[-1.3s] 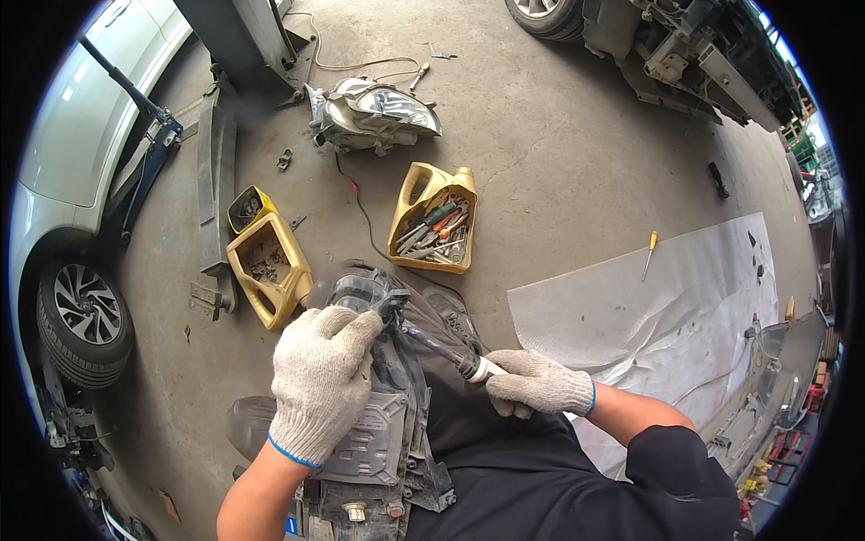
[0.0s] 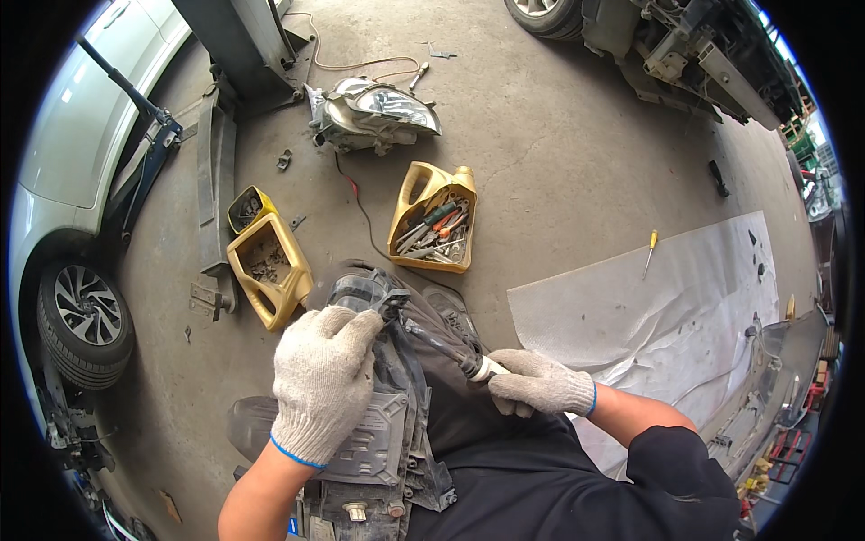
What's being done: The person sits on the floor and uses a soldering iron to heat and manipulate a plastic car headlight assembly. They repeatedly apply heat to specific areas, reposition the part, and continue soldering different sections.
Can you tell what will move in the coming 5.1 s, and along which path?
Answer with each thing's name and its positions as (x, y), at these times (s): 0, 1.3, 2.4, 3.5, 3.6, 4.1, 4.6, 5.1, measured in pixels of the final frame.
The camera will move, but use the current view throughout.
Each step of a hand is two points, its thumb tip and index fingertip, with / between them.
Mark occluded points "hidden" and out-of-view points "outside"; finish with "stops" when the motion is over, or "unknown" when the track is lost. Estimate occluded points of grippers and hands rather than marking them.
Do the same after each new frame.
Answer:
right hand: (488, 383)/(476, 381) (486, 385)/(476, 385) (488, 381)/(483, 350) stops

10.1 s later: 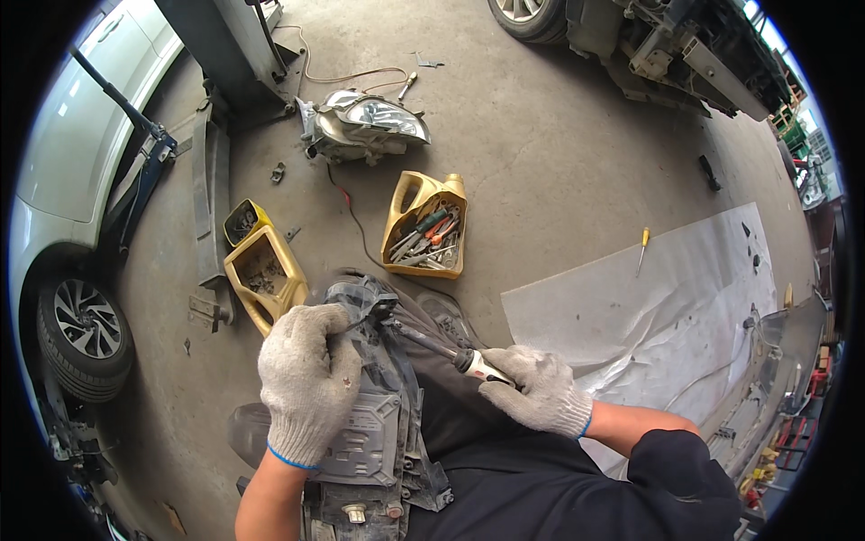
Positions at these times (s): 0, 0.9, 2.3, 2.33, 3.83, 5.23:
soldering iron with white and black handle: (474, 364) (358, 248) (441, 215) (443, 217) (557, 156) (488, 292)
dusty grey-black headlight assembly: (368, 422) (356, 424) (364, 397) (365, 400) (374, 412) (360, 437)
left hand: (335, 338)/(339, 322) (305, 525)/(280, 505) (307, 427)/(321, 425) (312, 430)/(325, 427) (330, 341)/(341, 341) (342, 331)/(350, 329)
right hand: (485, 391)/(483, 360) (368, 280)/(352, 268) (421, 253)/(419, 249) (424, 256)/(423, 254) (581, 232)/(614, 161) (558, 338)/(520, 271)

